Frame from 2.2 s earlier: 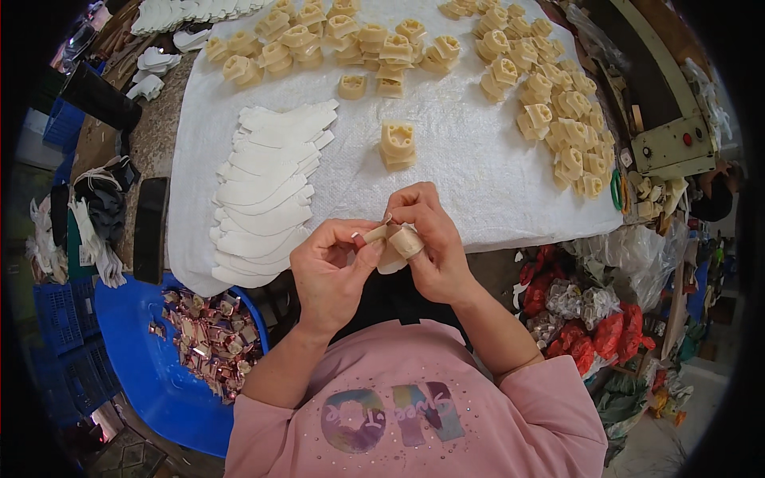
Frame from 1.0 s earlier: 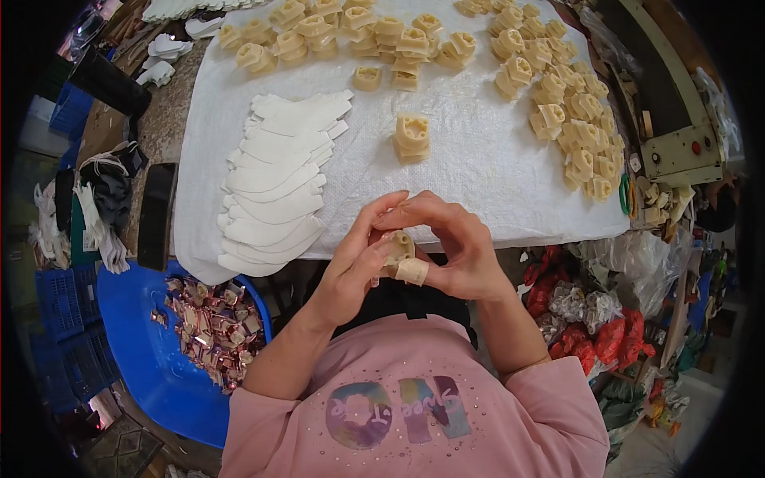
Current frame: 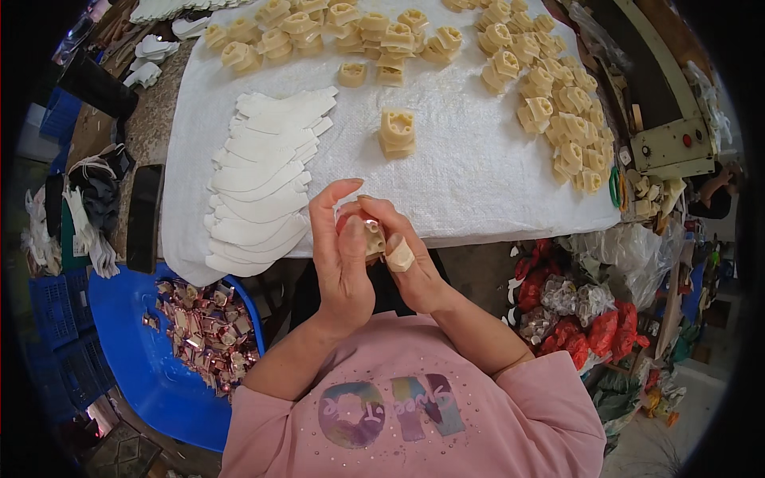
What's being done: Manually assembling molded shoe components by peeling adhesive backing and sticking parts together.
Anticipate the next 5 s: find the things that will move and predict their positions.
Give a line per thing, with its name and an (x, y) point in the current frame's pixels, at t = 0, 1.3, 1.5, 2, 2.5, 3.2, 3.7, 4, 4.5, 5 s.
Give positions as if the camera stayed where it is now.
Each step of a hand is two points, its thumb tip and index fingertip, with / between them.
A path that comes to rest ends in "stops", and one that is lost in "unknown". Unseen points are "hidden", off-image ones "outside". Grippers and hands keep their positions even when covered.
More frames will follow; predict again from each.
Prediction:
beige heel block with metallic pink wrap: (371, 240) (372, 232) (357, 220) (372, 232) (368, 238) (378, 236) (372, 233) (348, 220) (315, 239) (160, 331)
left hand: (353, 225)/(356, 187) (367, 234)/(353, 177) (364, 253)/(329, 171) (376, 249)/(364, 207) (377, 252)/(370, 214) (395, 240)/(360, 219) (389, 229)/(357, 219) (356, 229)/(347, 212) (316, 256)/(307, 246) (164, 323)/(145, 314)
right hand: (386, 237)/(355, 212) (393, 233)/(381, 221) (398, 214)/(394, 191) (400, 212)/(379, 210) (381, 217)/(380, 213) (408, 205)/(381, 206) (393, 211)/(370, 202) (371, 223)/(357, 194) (322, 243)/(324, 220) (318, 162)/(295, 142)

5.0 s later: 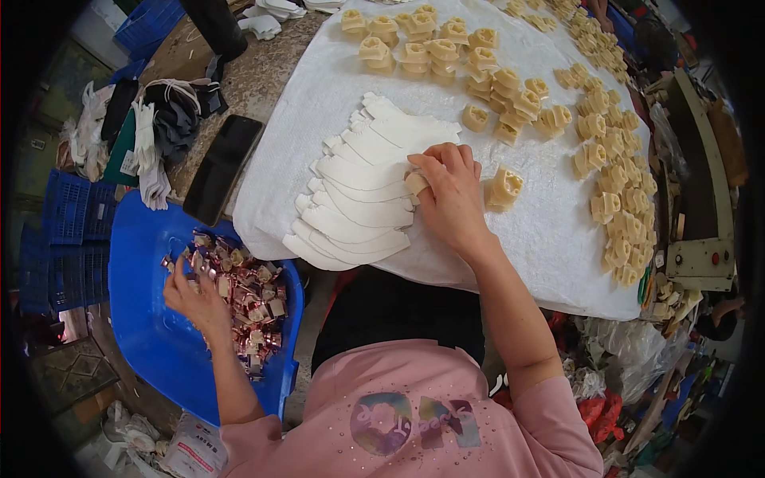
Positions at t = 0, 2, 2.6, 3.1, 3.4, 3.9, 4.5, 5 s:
beige molded heel block: (508, 183) (508, 183) (508, 183) (508, 183) (508, 183) (508, 183) (522, 193) (516, 212)
beige molded heel block: (502, 195) (502, 195) (502, 195) (502, 195) (502, 195) (502, 195) (517, 200) (521, 210)
curved white-backed metallic pink strip: hidden hidden hidden (411, 176) (446, 229) (454, 196) (488, 187) (480, 189)
left hand: (199, 276)/(181, 259) (380, 224)/(391, 210) (380, 224)/(390, 212) (376, 229)/(385, 212) (424, 239)/(434, 215) (433, 192)/(458, 182) (501, 192)/(512, 177) (487, 188)/(498, 179)
right hand: (426, 187)/(413, 160) (397, 176)/(393, 169) (396, 177)/(395, 168) (437, 171)/(436, 163) (486, 227)/(480, 225) (503, 206)/(518, 183) (512, 203)/(527, 183) (510, 231)/(512, 219)

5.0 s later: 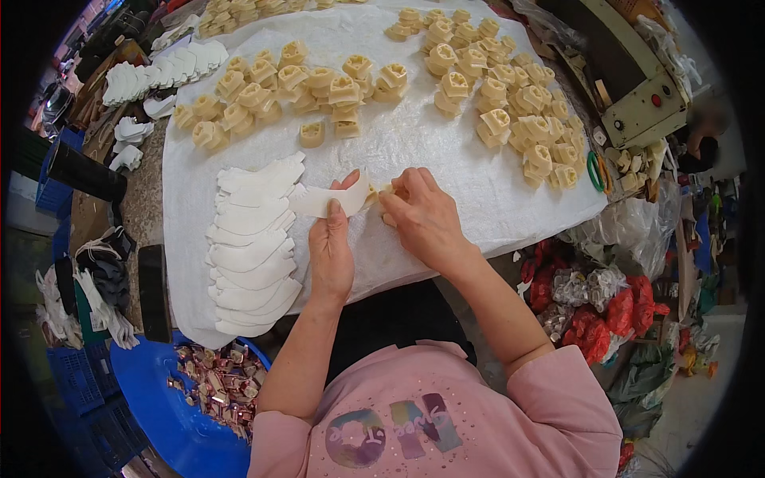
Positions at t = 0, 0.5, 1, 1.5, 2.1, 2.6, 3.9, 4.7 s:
beige molded heel block: (390, 195) (410, 212) (431, 226) (350, 290) (351, 290) (343, 273) (352, 281) (368, 281)
curved white-backed metallic pink strip: (333, 201) (321, 200) (318, 256) (308, 282) (310, 291) (324, 278) (343, 296) (373, 270)
left hand: (332, 199)/(352, 179) (320, 199)/(341, 180) (303, 255)/(328, 236) (310, 286)/(338, 259) (320, 295)/(338, 264) (317, 284)/(325, 274) (342, 290)/(341, 286) (359, 295)/(360, 294)
right hand: (395, 215)/(390, 204) (417, 220)/(408, 202) (439, 232)/(436, 210) (364, 284)/(359, 275) (366, 277)/(354, 270) (373, 284)/(358, 280) (364, 290)/(350, 274) (394, 270)/(369, 268)

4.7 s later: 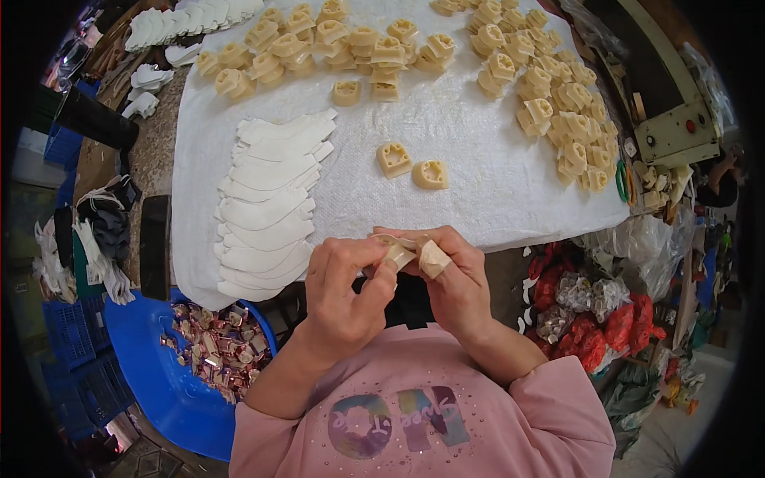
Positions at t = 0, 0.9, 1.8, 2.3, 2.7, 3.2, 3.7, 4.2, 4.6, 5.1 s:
beige molded heel block: (398, 253) (392, 266) (398, 263) (389, 251) (374, 264) (390, 284) (374, 264) (361, 249) (378, 241) (373, 254)
curved white-backed metallic pink strip: (404, 241) (398, 278) (390, 252) (372, 257) (367, 269) (394, 300) (375, 269) (357, 237) (378, 234) (364, 271)
left hand: (384, 267)/(388, 266) (380, 275)/(382, 278) (391, 266)/(382, 257) (373, 284)/(377, 260) (364, 260)/(368, 211) (360, 275)/(364, 211) (360, 250)/(354, 209) (293, 251)/(344, 186) (398, 272)/(365, 210) (382, 268)/(369, 227)
right hand: (427, 245)/(399, 239) (396, 267)/(380, 238) (394, 251)/(397, 242) (396, 265)/(384, 212) (377, 285)/(368, 242) (370, 256)/(369, 264) (377, 266)/(351, 237) (395, 234)/(379, 201) (382, 246)/(385, 227) (385, 233)/(386, 235)

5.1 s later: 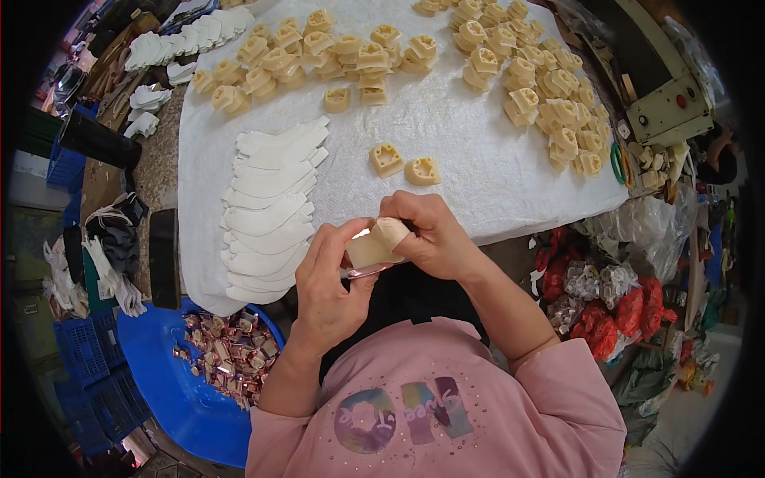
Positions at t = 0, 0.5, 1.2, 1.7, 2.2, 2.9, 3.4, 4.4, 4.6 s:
beige molded heel block: (369, 251) (379, 250) (359, 240) (361, 248) (223, 344) hidden hidden hidden hidden
beige molded heel block: (422, 171) (422, 171) (422, 171) (422, 171) (422, 171) (422, 171) (422, 171) (438, 181) (431, 208)
curved white-backed metallic pink strip: (362, 268) (388, 265) (366, 225) (361, 241) (219, 341) hidden hidden hidden hidden
curved white-backed metallic pink strip: hidden hidden hidden hidden hidden hidden (280, 223) (333, 219) (321, 222)
left hand: (380, 264)/(364, 225) (393, 255)/(367, 232) (382, 246)/(355, 229) (359, 265)/(348, 255) (222, 344)/(211, 336) (265, 256)/(257, 244) (265, 256)/(258, 242) (324, 224)/(343, 202) (316, 228)/(331, 202)
right hand: (379, 229)/(382, 232) (391, 217)/(377, 223) (383, 221)/(361, 213) (362, 256)/(369, 237) (325, 211)/(311, 194) (270, 208)/(250, 202) (282, 190)/(273, 179) (449, 195)/(442, 172) (434, 216)/(433, 205)

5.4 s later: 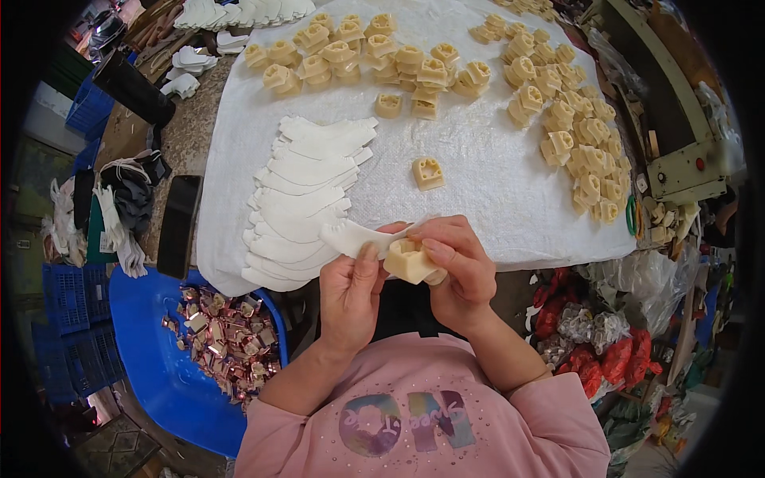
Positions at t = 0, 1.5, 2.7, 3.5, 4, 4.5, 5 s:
beige molded heel block: (409, 261) (409, 254) (356, 237) (409, 274) (403, 261) (404, 276) (411, 264)
curved white-backed metallic pink strip: (362, 239) (394, 249) (368, 244) (420, 259) (414, 262) (422, 286) (396, 253)
left hand: (367, 247)/(396, 228) (388, 262)/(394, 241) (354, 255)/(356, 252) (393, 282)/(402, 277) (388, 271)/(392, 265) (403, 280)/(396, 281) (407, 258)/(400, 250)
right hand: (418, 259)/(423, 245) (423, 265)/(413, 258) (400, 273)/(400, 245) (444, 267)/(424, 254) (431, 261)/(406, 254) (404, 266)/(394, 246) (419, 253)/(415, 241)

